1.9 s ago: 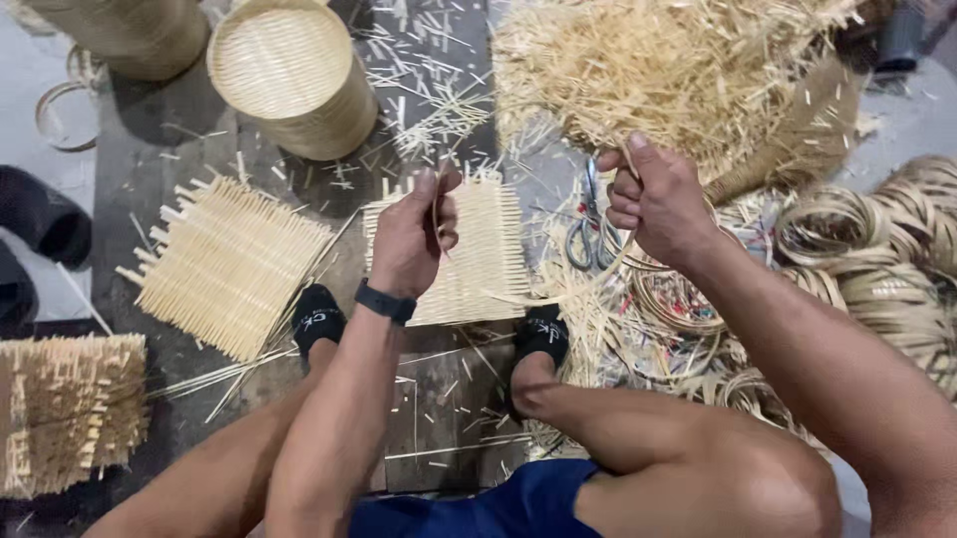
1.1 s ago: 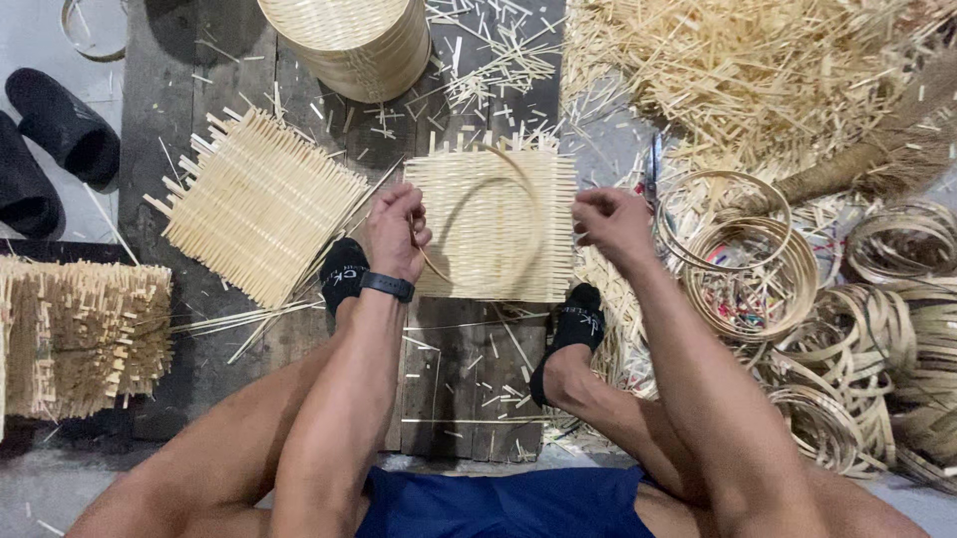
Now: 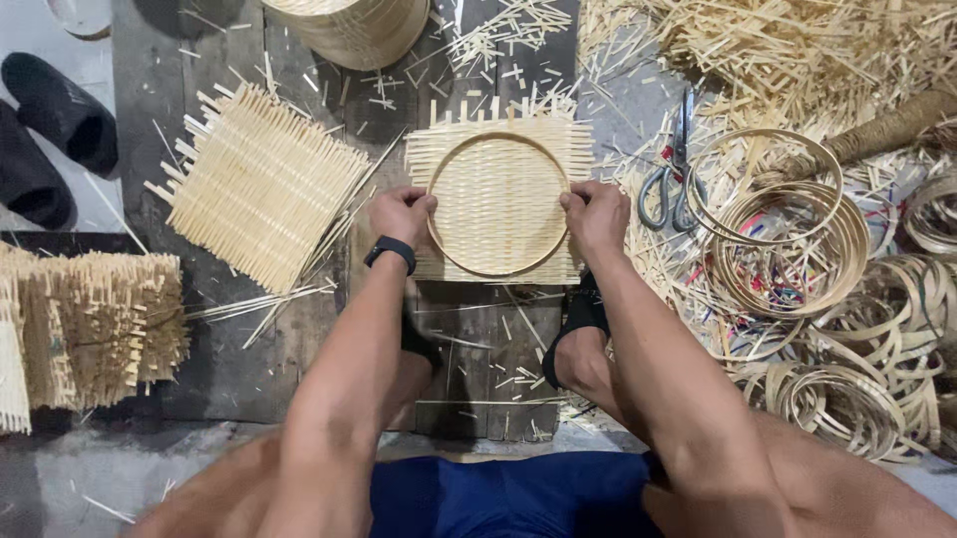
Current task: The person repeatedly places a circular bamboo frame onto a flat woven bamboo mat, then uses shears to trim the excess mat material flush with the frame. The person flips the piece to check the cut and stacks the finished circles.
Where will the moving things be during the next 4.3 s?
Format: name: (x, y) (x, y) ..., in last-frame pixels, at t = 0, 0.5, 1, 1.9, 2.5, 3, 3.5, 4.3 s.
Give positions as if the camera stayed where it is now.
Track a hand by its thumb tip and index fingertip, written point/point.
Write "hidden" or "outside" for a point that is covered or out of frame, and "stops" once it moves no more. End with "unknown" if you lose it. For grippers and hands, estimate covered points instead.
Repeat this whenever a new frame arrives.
left hand: (435, 193)/(429, 186) (441, 191)/(434, 186) (442, 196)/(435, 191) (493, 136)/(495, 138) (483, 123)/(482, 145) (496, 132)/(490, 133) (512, 156)/(496, 130) (488, 252)/(459, 197)
right hand: (565, 191)/(571, 181) (566, 189)/(572, 182) (561, 192)/(567, 179) (511, 142)/(510, 128) (528, 134)/(535, 169) (527, 124)/(534, 148) (536, 124)/(536, 151) (678, 208)/(700, 191)

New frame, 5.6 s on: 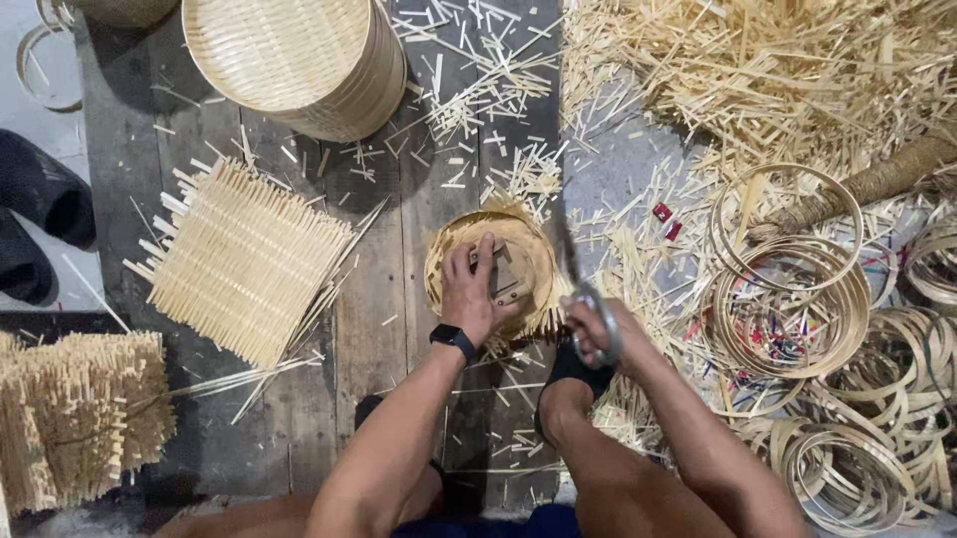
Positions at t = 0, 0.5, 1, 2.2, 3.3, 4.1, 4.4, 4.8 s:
bamboo hoop: (490, 272) (502, 276) (496, 278) (497, 280) (474, 287) (474, 286) (480, 286) (488, 274)
woven bamboo mat: (490, 272) (502, 276) (498, 280) (494, 279) (470, 284) (469, 282) (475, 282) (489, 272)
round wooden mold with block base: (496, 272) (506, 276) (501, 280) (499, 280) (484, 287) (482, 292) (485, 294) (494, 276)
large metal shears: (580, 291) (584, 270) (600, 262) (585, 264) (550, 262) (558, 274) (552, 269) (562, 255)
left hand: (517, 304)/(486, 232) (533, 308)/(506, 239) (515, 313)/(513, 246) (507, 324)/(510, 246) (494, 323)/(460, 244) (477, 326)/(475, 241) (480, 330)/(482, 247) (520, 304)/(481, 238)
right hand: (565, 299)/(573, 327) (614, 284)/(630, 278) (614, 264)/(624, 254) (607, 273)/(620, 273) (583, 285)/(593, 260) (581, 295)/(597, 279) (577, 299)/(589, 280) (575, 281)/(600, 255)

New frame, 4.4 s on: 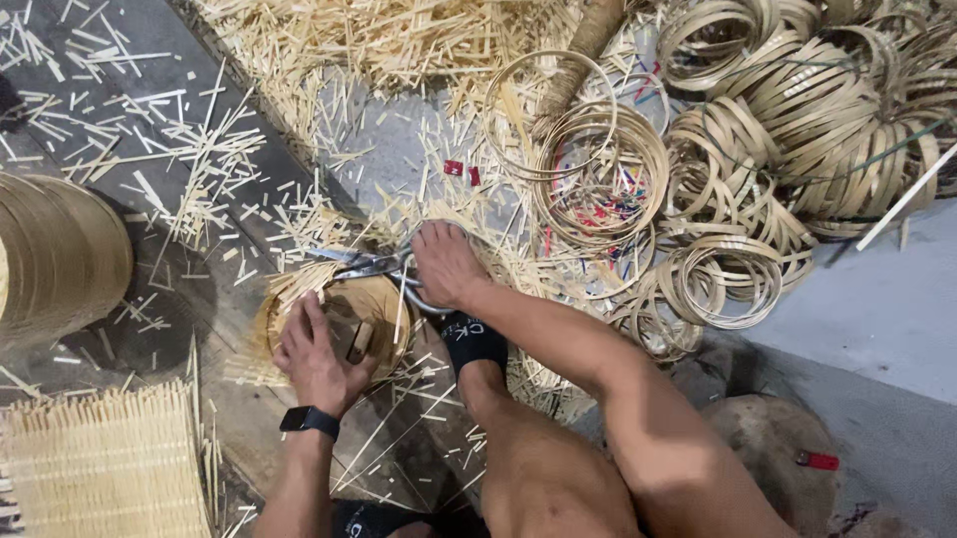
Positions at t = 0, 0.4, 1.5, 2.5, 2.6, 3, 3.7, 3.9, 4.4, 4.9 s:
bamboo hoop: (338, 326) (337, 311) (334, 311) (339, 311) (336, 313) (343, 314) (364, 311) (364, 311) (366, 313) (345, 299)
woven bamboo mat: (330, 326) (336, 308) (333, 308) (339, 311) (336, 313) (343, 314) (364, 311) (364, 311) (366, 313) (345, 299)
round wooden mold with block base: (348, 329) (343, 309) (340, 311) (343, 312) (340, 314) (347, 315) (369, 314) (368, 314) (368, 314) (344, 295)
large metal shears: (389, 266) (374, 249) (382, 241) (371, 240) (386, 240) (384, 232) (404, 192) stops
left hand: (371, 360)/(309, 293) (388, 314)/(305, 286) (379, 343)/(350, 281) (389, 329)/(349, 274) (386, 336)/(354, 279) (384, 348)/(372, 289) (338, 248)/(314, 251) (338, 247)/(325, 251) (306, 325)/(302, 326) (308, 341)/(330, 326)
right hand: (436, 273)/(434, 249) (424, 259)/(428, 223) (426, 236)/(441, 214) (427, 235)/(435, 212) (432, 235)/(441, 211) (429, 230)/(437, 214) (395, 271)/(399, 259) (385, 268)/(398, 265) (403, 281)/(411, 281) (399, 287)/(406, 294)

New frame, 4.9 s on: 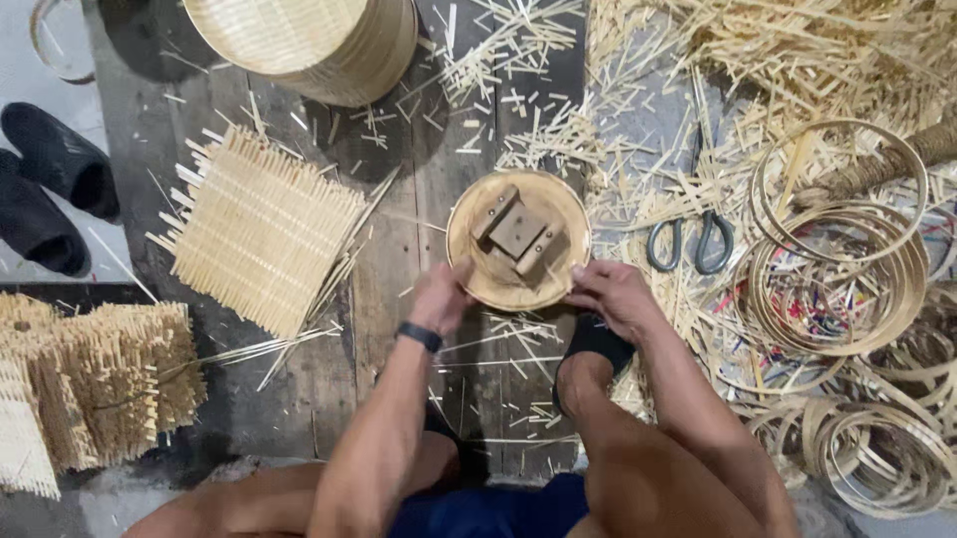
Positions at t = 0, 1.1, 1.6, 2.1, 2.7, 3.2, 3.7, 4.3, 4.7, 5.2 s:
bamboo hoop: (517, 241) (506, 222) (481, 228) outside outside outside stops
woven bamboo mat: (517, 241) (506, 222) (481, 228) outside outside outside stops
round wooden mold with block base: (517, 236) (575, 251) (644, 257) (624, 259) (604, 258) (525, 237) (506, 233) (501, 228) (501, 219) (501, 219)
woven bamboo mat: (266, 232) (266, 232) (266, 232) (266, 232) (266, 232) (266, 232) (257, 210) (253, 212) (252, 212) (218, 197)
left hand: (461, 252)/(481, 251) (452, 202)/(464, 205) (544, 272)/(525, 223) (354, 94)/(379, 50) (316, 47)/(332, 21) (461, 201)/(459, 192) (316, 258)/(288, 237) (309, 267)/(274, 232) (307, 281)/(276, 252) (212, 262)/(200, 210)
right hand: (572, 265)/(570, 274) (600, 271)/(602, 220) (699, 266)/(665, 250) (661, 265)/(645, 240) (637, 262)/(619, 240) (602, 208)/(559, 204) (577, 238)/(564, 236) (554, 247)/(555, 237) (576, 245)/(569, 243) (580, 245)/(571, 243)

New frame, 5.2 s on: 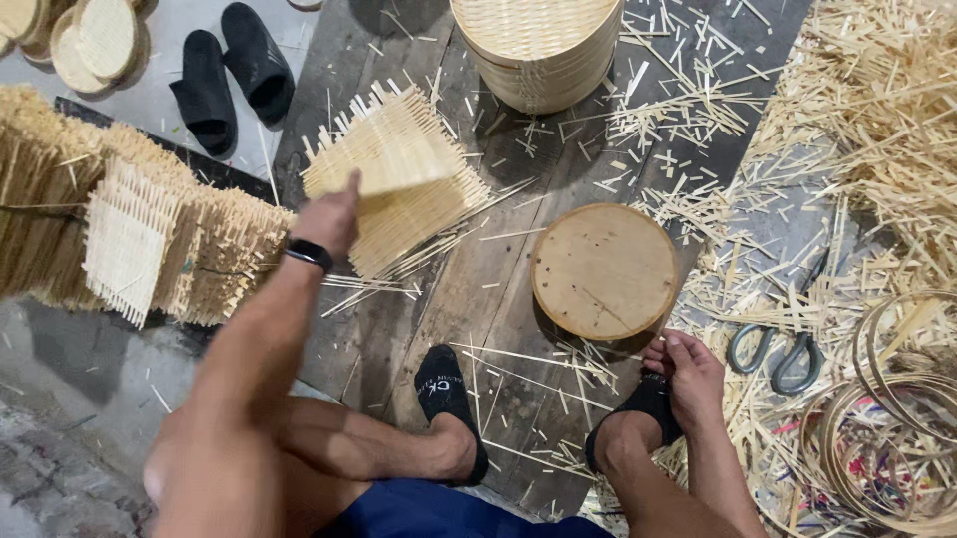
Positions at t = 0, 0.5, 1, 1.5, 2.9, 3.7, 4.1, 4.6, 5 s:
woven bamboo mat: (386, 155) (628, 293) (615, 283) (608, 291) stops
bamboo hoop: (923, 368) (923, 368) (923, 368) outside outside (627, 429) (630, 421) (620, 307) (612, 297)
left hand: (347, 205)/(360, 159) (545, 357)/(574, 336) (540, 256)/(534, 247) (510, 261)/(494, 237) (583, 291)/(555, 377) (549, 234)/(521, 274) (569, 241)/(539, 271) (556, 253)/(552, 239) (542, 250)/(542, 237)
right hand: (670, 328)/(660, 322) (694, 309)/(692, 293) (662, 300)/(673, 290) (854, 388)/(898, 388) (565, 389)/(587, 385) (779, 330)/(732, 360) (761, 321)/(743, 370) (686, 310)/(703, 302) (681, 302)/(698, 294)

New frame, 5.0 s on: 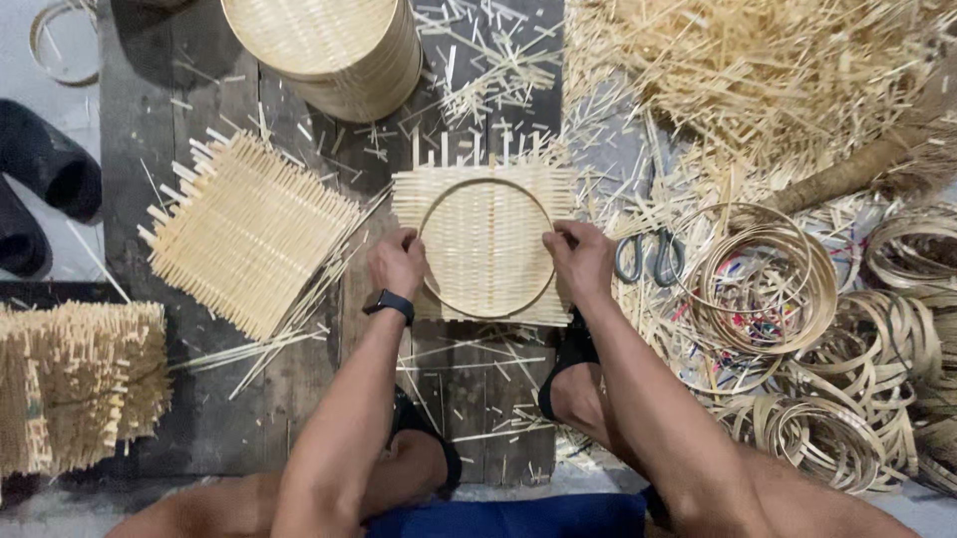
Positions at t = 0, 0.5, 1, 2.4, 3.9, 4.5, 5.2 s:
large metal shears: (650, 232) (650, 232) (650, 232) (650, 232) (650, 232) (641, 236) (577, 256)
woven bamboo mat: (484, 242) (484, 242) (484, 242) (494, 259) (496, 254) (482, 258) (491, 257)
bamboo hoop: (487, 248) (485, 245) (487, 250) (497, 280) (501, 268) (484, 253) (490, 251)
left hand: (419, 234)/(414, 223) (417, 230)/(417, 221) (421, 236)/(417, 228) (457, 208)/(458, 199) (459, 300)/(472, 281) (502, 272)/(477, 213) (532, 266)/(488, 228)
right hand: (550, 233)/(560, 222) (542, 231)/(552, 225) (540, 233)/(547, 226) (429, 341)/(434, 294) (660, 266)/(672, 268) (625, 269)/(654, 255) (582, 277)/(605, 248)

